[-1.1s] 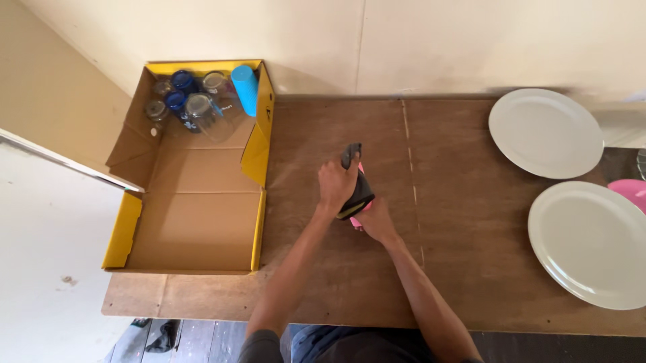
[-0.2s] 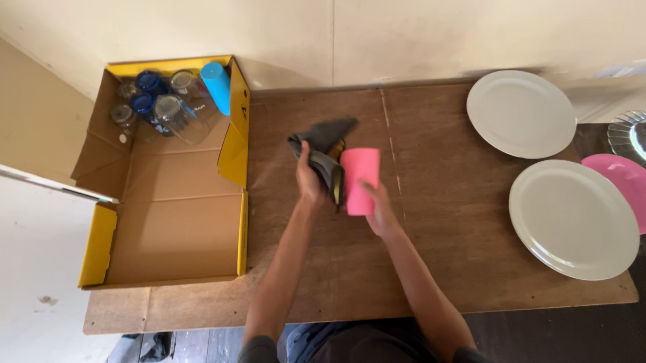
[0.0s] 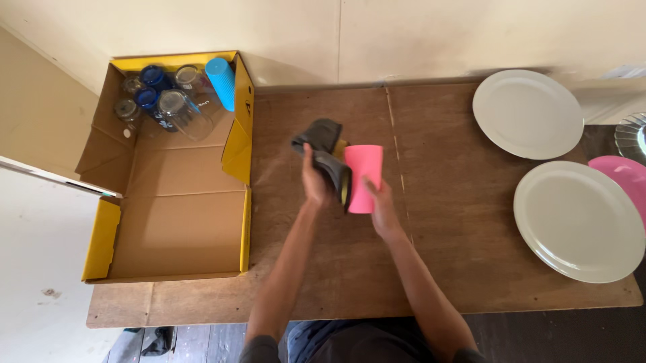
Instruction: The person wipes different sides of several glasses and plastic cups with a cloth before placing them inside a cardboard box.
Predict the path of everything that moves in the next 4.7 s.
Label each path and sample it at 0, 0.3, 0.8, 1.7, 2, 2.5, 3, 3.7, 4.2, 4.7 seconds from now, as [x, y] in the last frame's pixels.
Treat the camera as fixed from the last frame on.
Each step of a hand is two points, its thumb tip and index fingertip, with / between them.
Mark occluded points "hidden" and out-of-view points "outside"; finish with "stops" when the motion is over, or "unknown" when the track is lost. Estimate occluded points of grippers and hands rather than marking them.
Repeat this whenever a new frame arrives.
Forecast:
pink plastic cup: [363, 178] [375, 163] [357, 180] [365, 164] [350, 187] [367, 162] [357, 176] [369, 165] [360, 191] [359, 167]
dark gray and yellow cloth: [327, 160] [358, 186] [341, 170] [358, 193] [331, 172] [358, 195] [342, 179] [365, 204] [341, 174] [355, 200]
left hand: [306, 146]/[333, 146] [361, 179]/[357, 161] [343, 159]/[343, 151] [364, 187]/[349, 165] [330, 158]/[333, 148] [356, 182]/[351, 165] [343, 168]/[337, 153] [363, 192]/[356, 173] [338, 159]/[339, 148] [350, 185]/[347, 171]
right hand: [366, 178]/[361, 170] [377, 162]/[378, 152] [366, 177]/[363, 161] [376, 156]/[374, 147] [365, 178]/[351, 172] [372, 154]/[360, 154] [369, 170]/[357, 167] [376, 155]/[366, 152] [370, 178]/[356, 175] [363, 157]/[357, 152]

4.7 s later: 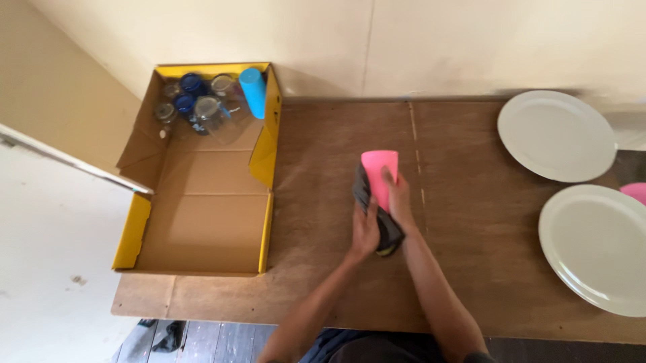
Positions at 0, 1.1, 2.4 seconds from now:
left hand: [372, 196]/[368, 181] [378, 201]/[375, 185] [352, 195]/[378, 191]
right hand: [385, 169]/[380, 164] [396, 168]/[384, 168] [390, 179]/[408, 160]

